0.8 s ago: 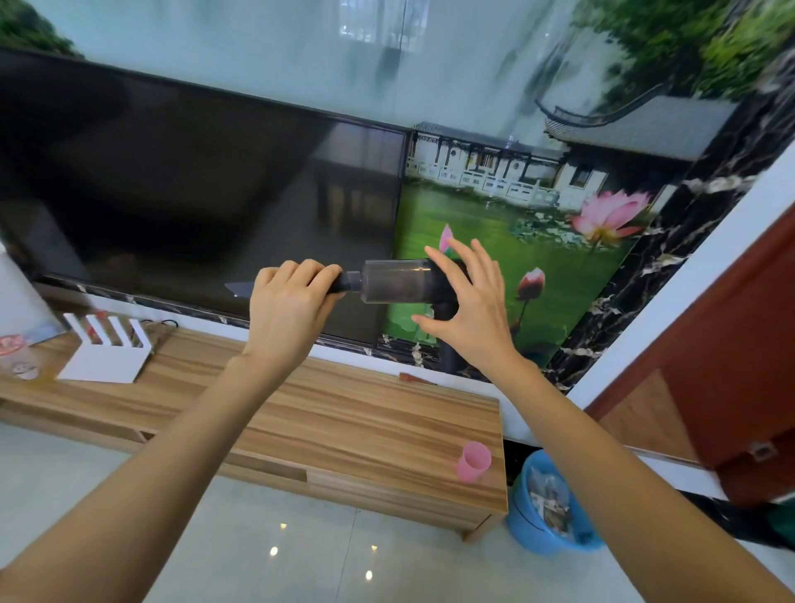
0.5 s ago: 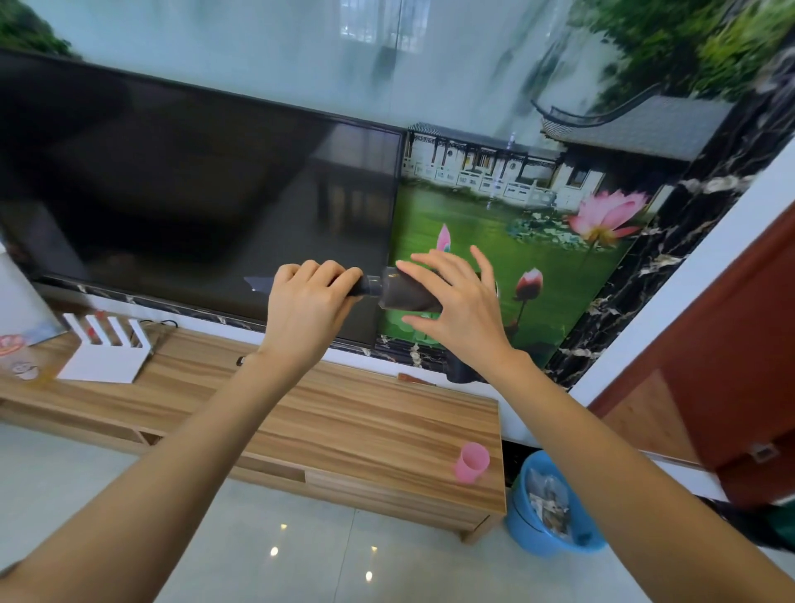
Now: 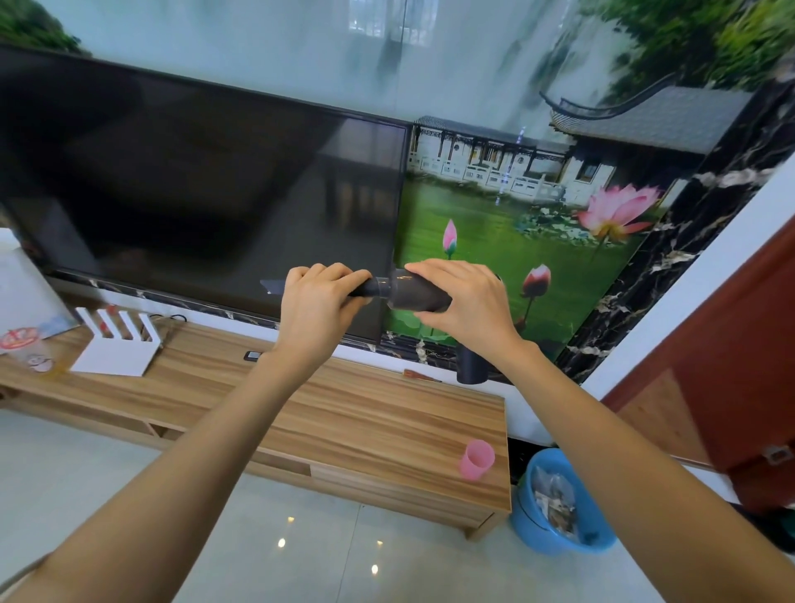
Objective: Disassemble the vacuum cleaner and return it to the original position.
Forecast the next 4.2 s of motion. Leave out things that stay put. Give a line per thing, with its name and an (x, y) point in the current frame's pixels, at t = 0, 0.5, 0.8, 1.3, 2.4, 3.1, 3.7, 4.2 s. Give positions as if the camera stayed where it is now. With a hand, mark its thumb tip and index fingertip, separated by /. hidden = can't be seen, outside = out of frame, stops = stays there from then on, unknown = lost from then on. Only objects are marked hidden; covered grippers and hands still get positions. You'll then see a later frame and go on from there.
black handheld vacuum body: (447, 296) (449, 294) (449, 294) (447, 293) (477, 321) (423, 346) (407, 399) (392, 412)
black crevice nozzle: (323, 287) (329, 286) (330, 284) (328, 286) (305, 302) (306, 348) (330, 399) (337, 414)
left hand: (365, 291)/(361, 279) (369, 287)/(364, 278) (369, 288)/(367, 278) (364, 293)/(362, 279) (334, 309)/(331, 294) (333, 355)/(334, 334) (349, 403)/(350, 389) (352, 416)/(353, 406)
right hand: (420, 309)/(411, 266) (427, 307)/(415, 264) (428, 307)/(417, 266) (425, 309)/(415, 266) (456, 335)/(453, 291) (400, 360)/(408, 321) (394, 408)/(397, 382) (381, 421)/(381, 399)

